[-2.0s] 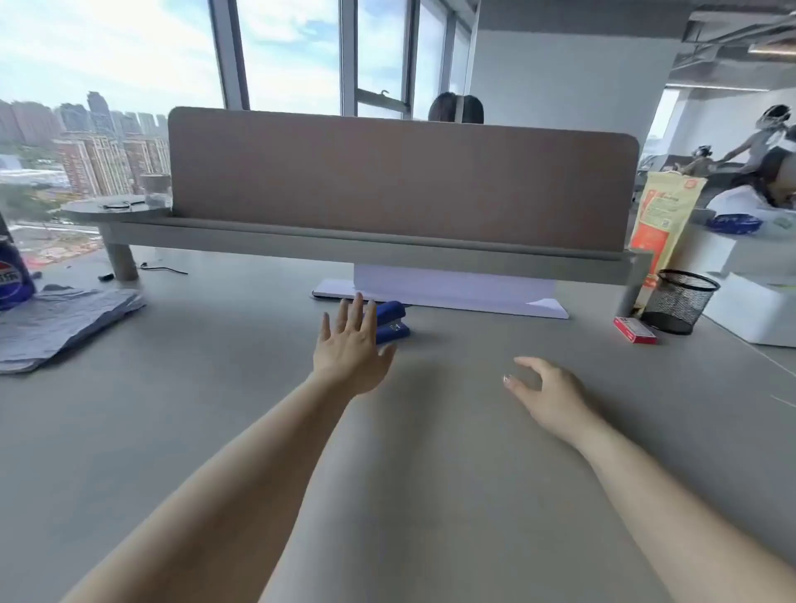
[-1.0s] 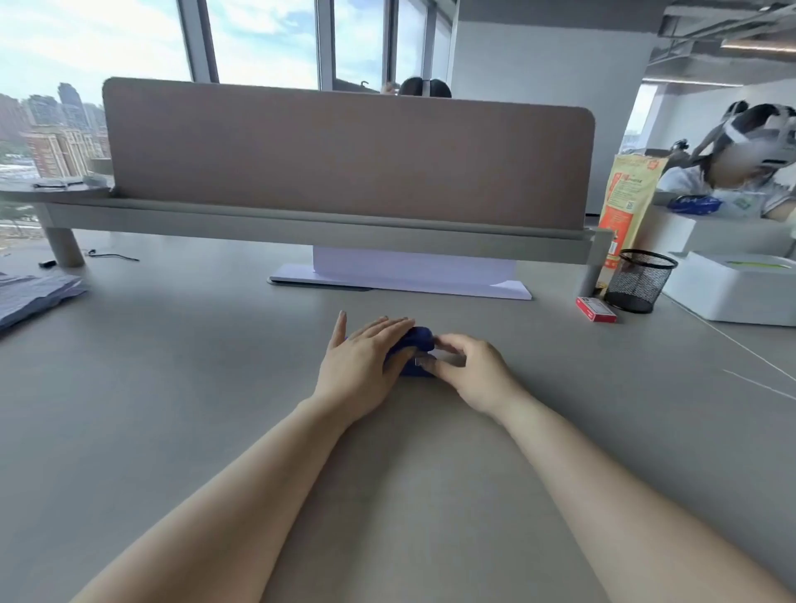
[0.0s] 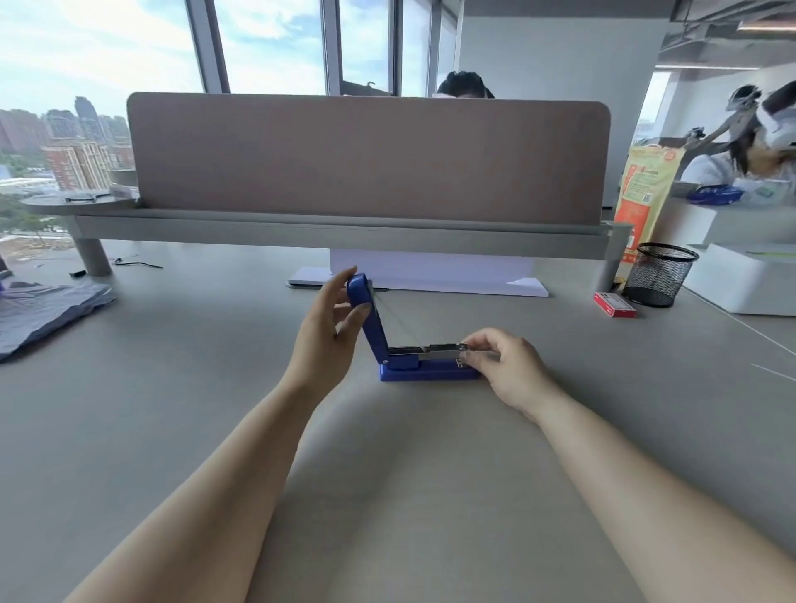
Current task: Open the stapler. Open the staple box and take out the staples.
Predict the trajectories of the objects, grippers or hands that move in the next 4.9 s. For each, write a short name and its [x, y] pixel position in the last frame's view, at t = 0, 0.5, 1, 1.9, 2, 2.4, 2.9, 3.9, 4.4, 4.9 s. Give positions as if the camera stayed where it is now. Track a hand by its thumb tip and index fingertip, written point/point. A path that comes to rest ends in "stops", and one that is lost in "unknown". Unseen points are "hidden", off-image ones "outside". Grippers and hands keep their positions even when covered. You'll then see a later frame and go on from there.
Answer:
red and white staple box: [613, 305] [613, 305] [613, 305] [613, 305] [616, 303] [618, 322] [651, 400] [642, 399] [631, 413] [618, 400]
left hand: [363, 305]/[359, 268] [350, 341]/[329, 331] [399, 330]/[375, 292] [622, 382]/[587, 346] [623, 385]/[589, 346] [622, 380]/[587, 348] [662, 427]/[630, 370] [648, 425]/[626, 371] [642, 423]/[628, 384] [620, 419]/[618, 379]
right hand: [460, 353]/[461, 349] [481, 347]/[476, 343] [518, 362]/[520, 333] [618, 333]/[635, 306] [608, 323]/[623, 295] [619, 341]/[623, 319] [669, 429]/[658, 407] [661, 424]/[667, 387] [665, 440]/[661, 400] [693, 416]/[684, 394]

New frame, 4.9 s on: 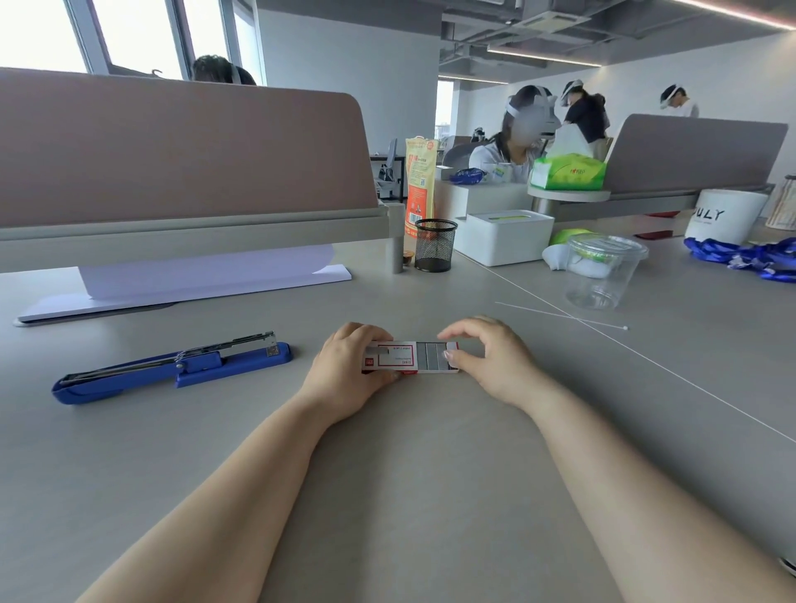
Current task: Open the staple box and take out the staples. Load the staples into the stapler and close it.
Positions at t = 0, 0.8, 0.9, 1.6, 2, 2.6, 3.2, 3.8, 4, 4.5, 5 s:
blue stapler: [185, 368] [185, 368] [185, 368] [185, 368] [185, 368] [185, 368] [192, 368] [187, 376] [185, 377] [185, 376] [172, 378]
silver strip of staples: hidden [437, 353] [438, 352] [451, 337] [426, 340] [348, 322] [246, 326] [231, 348] stops
left hand: [397, 373]/[392, 339] [399, 371]/[391, 337] [399, 368]/[390, 336] [399, 366]/[391, 342] [400, 368]/[390, 344] [277, 360]/[270, 324] [171, 371]/[170, 344] [166, 375]/[165, 354] [165, 374]/[164, 354] [160, 373]/[158, 355] [134, 381]/[36, 353]
right hand: [445, 354]/[437, 338] [435, 350]/[436, 341] [436, 345]/[441, 341] [463, 325]/[466, 329] [436, 328]/[442, 334] [357, 307]/[362, 309] [257, 325]/[252, 312] [240, 344]/[234, 336] [238, 348]/[232, 339] [244, 349]/[240, 339] [254, 351]/[259, 336]

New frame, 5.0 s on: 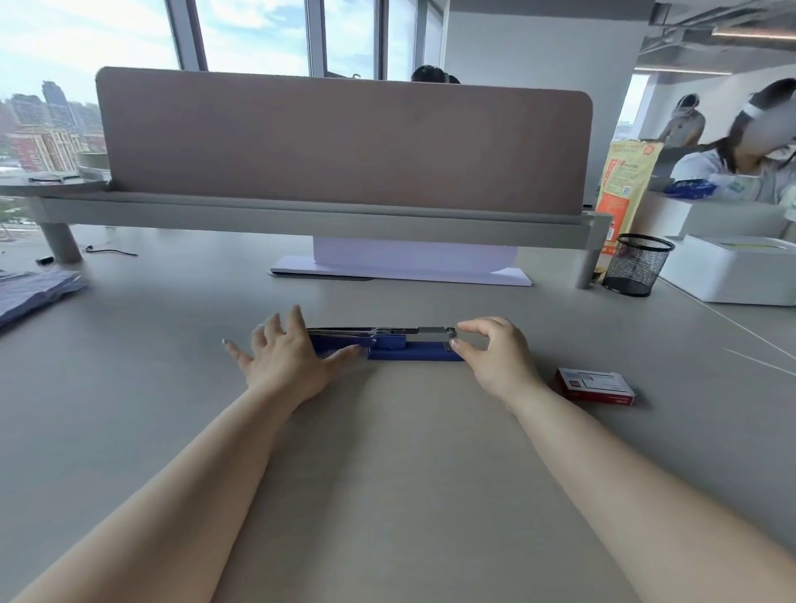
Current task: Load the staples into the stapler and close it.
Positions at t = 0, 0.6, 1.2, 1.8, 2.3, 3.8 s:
blue stapler: [383, 344] [398, 341] [433, 335] [429, 337] [431, 337] [438, 285]
red and white staple box: [595, 387] [595, 387] [583, 383] [576, 383] [585, 388] [490, 293]
left hand: [362, 340]/[299, 300] [373, 304]/[324, 227] [457, 364]/[441, 309] [454, 363]/[443, 317] [446, 361]/[431, 309] [450, 298]/[440, 260]
right hand: [452, 338]/[455, 325] [460, 353]/[465, 325] [566, 379]/[563, 352] [551, 379]/[552, 351] [580, 391]/[569, 383] [497, 299]/[489, 306]

